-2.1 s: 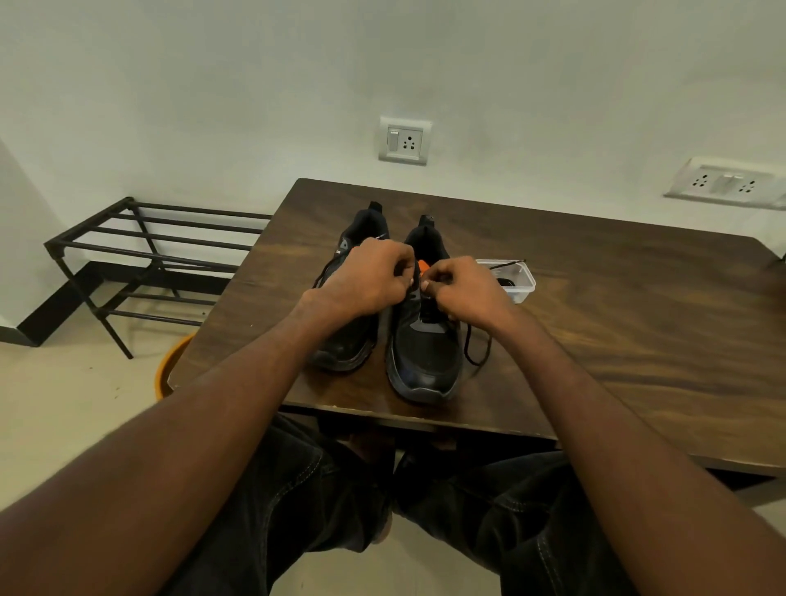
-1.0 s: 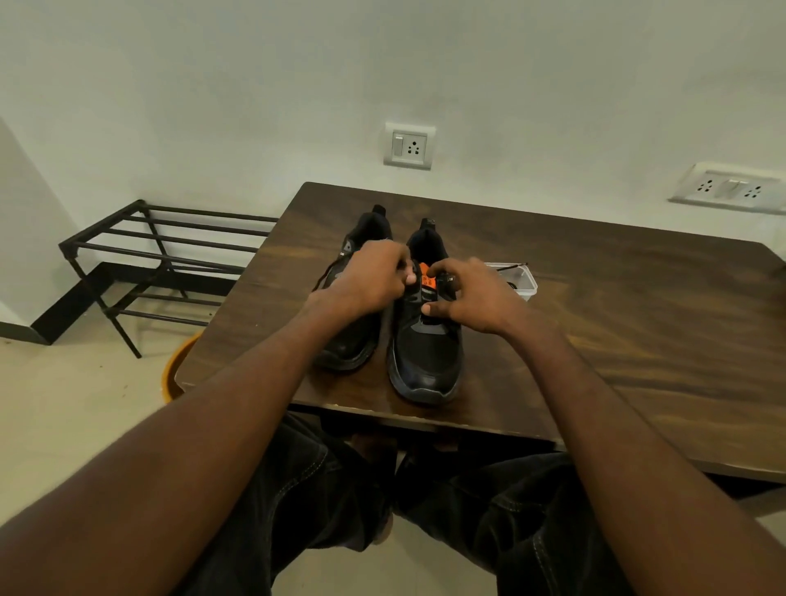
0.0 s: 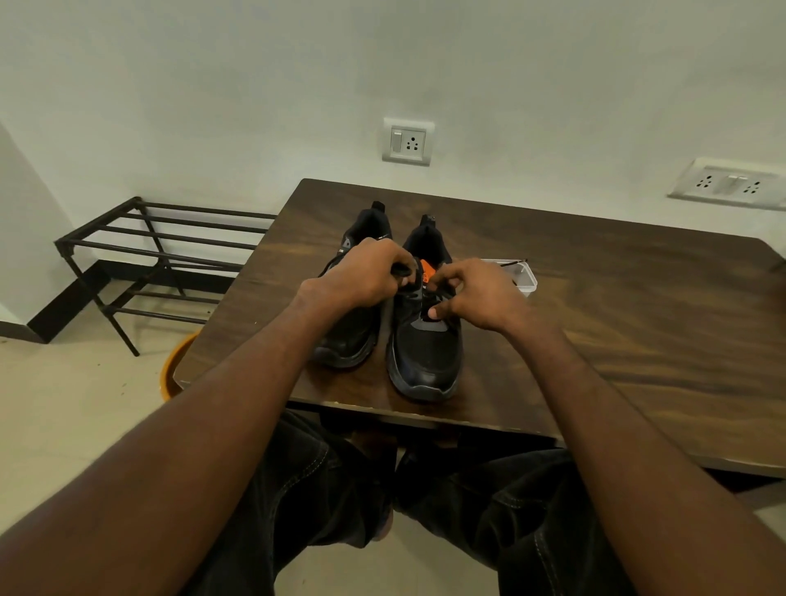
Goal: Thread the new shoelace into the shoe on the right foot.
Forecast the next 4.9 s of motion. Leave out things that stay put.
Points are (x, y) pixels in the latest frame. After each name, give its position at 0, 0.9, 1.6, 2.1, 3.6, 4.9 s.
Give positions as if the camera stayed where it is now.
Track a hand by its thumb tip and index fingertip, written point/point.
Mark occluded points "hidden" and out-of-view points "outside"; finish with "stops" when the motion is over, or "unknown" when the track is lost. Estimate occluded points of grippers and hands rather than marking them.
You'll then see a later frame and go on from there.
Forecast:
black shoelace: (426, 291) (416, 281) (470, 263) (469, 269) (436, 278) (435, 299)
left hand: (402, 279)/(415, 278) (377, 265)/(393, 256) (455, 247)/(454, 265) (466, 254)/(464, 253) (427, 265)/(430, 269) (437, 287)/(439, 295)
right hand: (431, 312)/(429, 285) (407, 278)/(424, 302) (500, 207)/(498, 208) (468, 255)/(466, 258) (457, 259)/(448, 249) (459, 281)/(450, 272)

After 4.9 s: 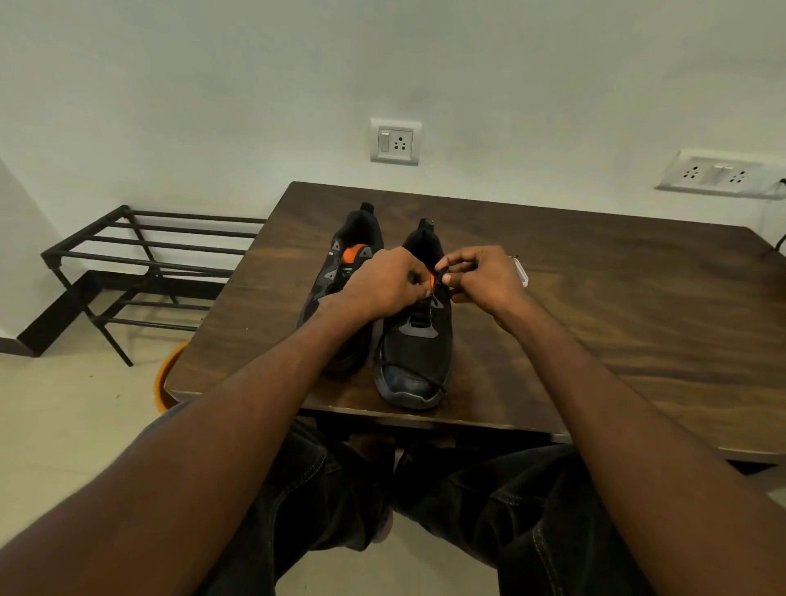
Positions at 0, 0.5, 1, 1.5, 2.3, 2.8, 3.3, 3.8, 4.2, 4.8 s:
black shoelace: (426, 299) (430, 296) (428, 296) (431, 296) (431, 298) (430, 299) (432, 300) (434, 299) (435, 296) (465, 267)
left hand: (427, 286)/(430, 295) (427, 276)/(431, 268) (411, 286)/(428, 274) (398, 281)/(423, 279) (400, 284)/(422, 273) (399, 282)/(422, 272) (396, 281)/(420, 277) (399, 287)/(419, 250) (410, 262)/(403, 235) (416, 231)/(423, 227)
right hand: (449, 280)/(440, 271) (454, 275)/(453, 267) (442, 293)/(439, 299) (452, 280)/(455, 273) (442, 287)/(445, 292) (437, 294)/(442, 299) (445, 284)/(455, 295) (444, 290)/(451, 302) (441, 284)/(442, 284) (509, 244)/(500, 246)

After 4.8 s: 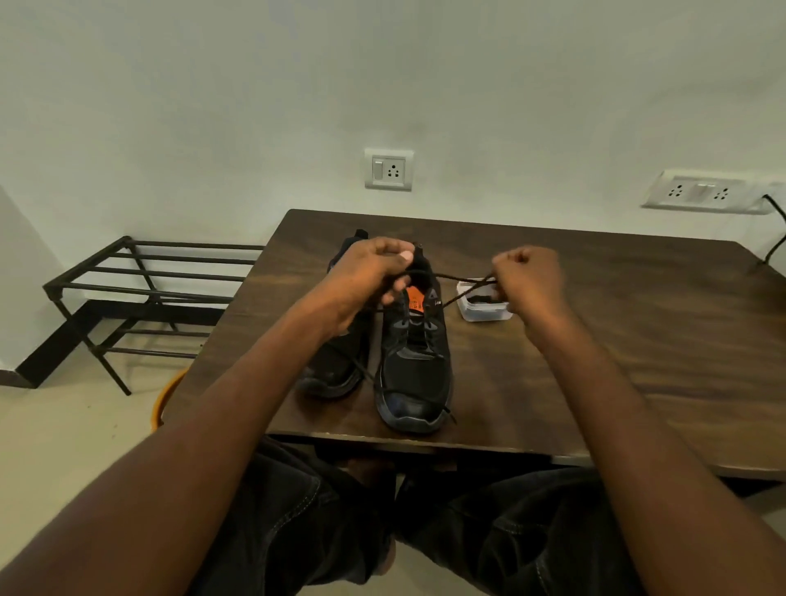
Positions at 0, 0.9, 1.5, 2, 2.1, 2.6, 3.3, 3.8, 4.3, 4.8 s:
black shoelace: (457, 290) (428, 309) (422, 320) (414, 321) (413, 322) (412, 323) (414, 324) (404, 304) stops
left hand: (408, 257)/(415, 253) (411, 268)/(410, 270) (385, 289)/(410, 276) (388, 297)/(404, 289) (388, 298)/(403, 290) (389, 297)/(404, 288) (392, 307)/(395, 304) (379, 245)/(381, 245) (383, 244)/(391, 249) (384, 244)/(389, 253)
right hand: (499, 267)/(491, 269) (429, 281)/(429, 286) (426, 291)/(421, 288) (410, 296)/(406, 290) (411, 299)/(404, 297) (411, 305)/(405, 299) (413, 304)/(408, 304) (401, 322)/(410, 293) stops

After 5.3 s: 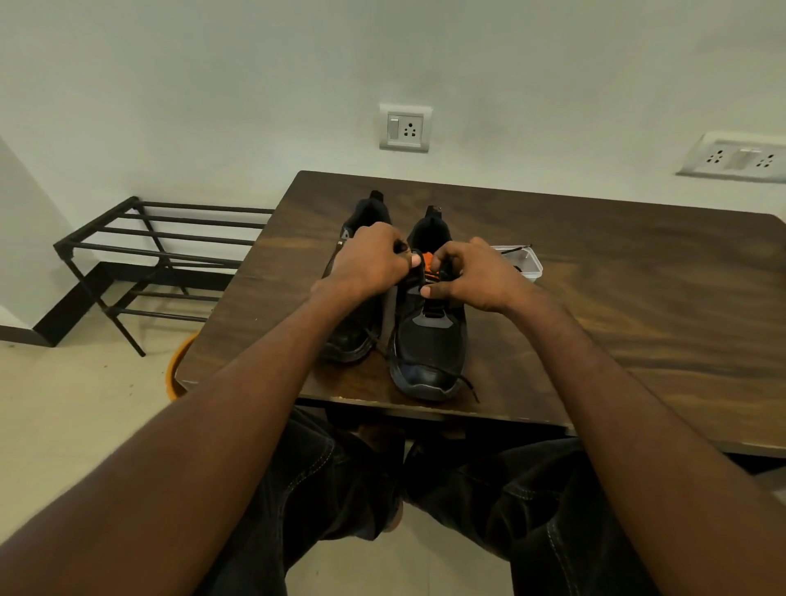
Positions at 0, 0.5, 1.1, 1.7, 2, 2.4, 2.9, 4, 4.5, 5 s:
black shoelace: (426, 280) (411, 282) (446, 251) (452, 238) (443, 252) (440, 264) (439, 268) (443, 285) stops
left hand: (416, 253)/(406, 265) (397, 264)/(406, 260) (399, 230)/(395, 234) (433, 238)/(425, 224) (435, 242)/(430, 250) (436, 250)/(433, 250) (431, 250)/(435, 253) (439, 267)/(438, 258) (440, 266)/(442, 262) (430, 259)/(443, 260)
right hand: (419, 292)/(431, 272) (411, 290)/(407, 267) (467, 217)/(470, 213) (489, 212)/(485, 214) (464, 227)/(461, 223) (450, 233)/(454, 231) (463, 252)/(443, 238) (465, 272)/(445, 261) (464, 273)/(447, 260) (469, 266)/(461, 262)

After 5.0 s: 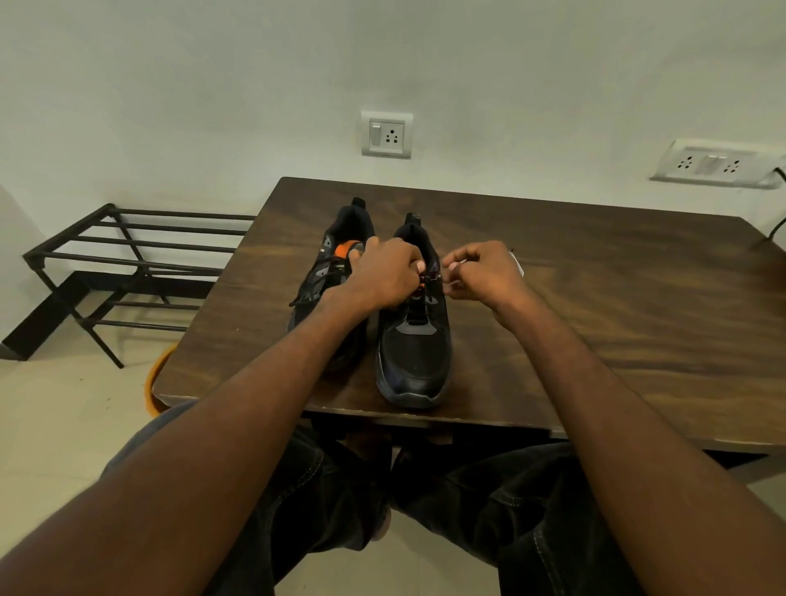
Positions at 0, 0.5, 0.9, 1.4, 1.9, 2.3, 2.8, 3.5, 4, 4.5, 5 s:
black shoelace: (425, 290) (433, 276) (422, 288) (419, 287) (418, 291) (424, 287) (424, 281) (422, 276) (420, 278) (416, 286) (414, 288)
left hand: (411, 265)/(425, 266) (404, 255)/(416, 262) (401, 255)/(416, 264) (400, 253)/(411, 262) (403, 269)/(412, 258) (395, 277)/(393, 270) (403, 201)/(414, 236) (416, 229)/(408, 229) (383, 229)/(396, 225) (385, 263)/(400, 257) (387, 262)/(403, 256)
right hand: (451, 272)/(443, 268) (486, 239)/(477, 244) (435, 279)/(435, 280) (433, 278)/(435, 282) (428, 276)/(434, 276) (441, 276)/(436, 279) (427, 225)/(425, 223) (420, 245)/(414, 243) (421, 247)/(418, 241) (421, 260)/(413, 255) (414, 266)/(406, 262)

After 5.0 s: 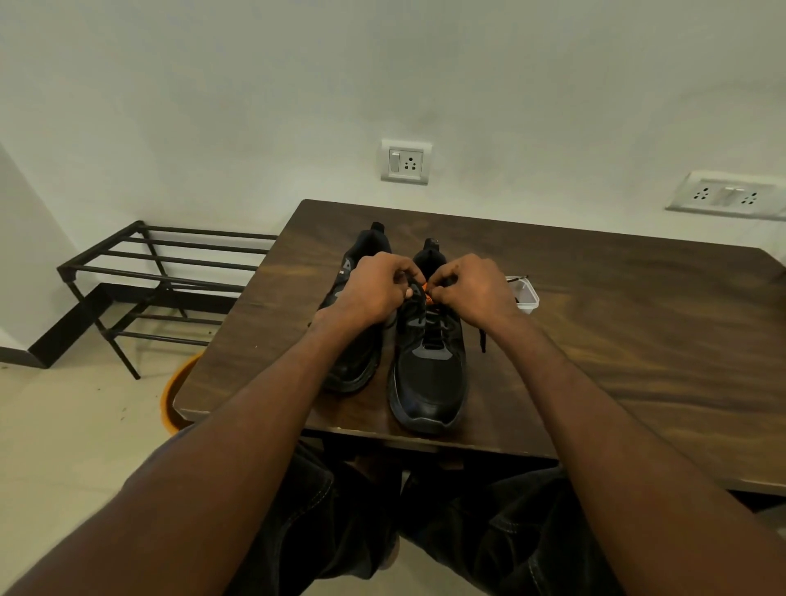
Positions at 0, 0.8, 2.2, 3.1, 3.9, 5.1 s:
black shoelace: (431, 312) (421, 295) (422, 301) (471, 252) (456, 288) (438, 304)
left hand: (405, 286)/(421, 280) (393, 239)/(405, 244) (402, 284)/(412, 289) (376, 270)/(380, 252) (457, 266)/(456, 264) (437, 273)/(441, 275)
right hand: (431, 291)/(423, 286) (414, 309)/(430, 292) (417, 314)/(424, 277) (518, 236)/(512, 225) (466, 260)/(463, 256) (462, 301)/(442, 287)

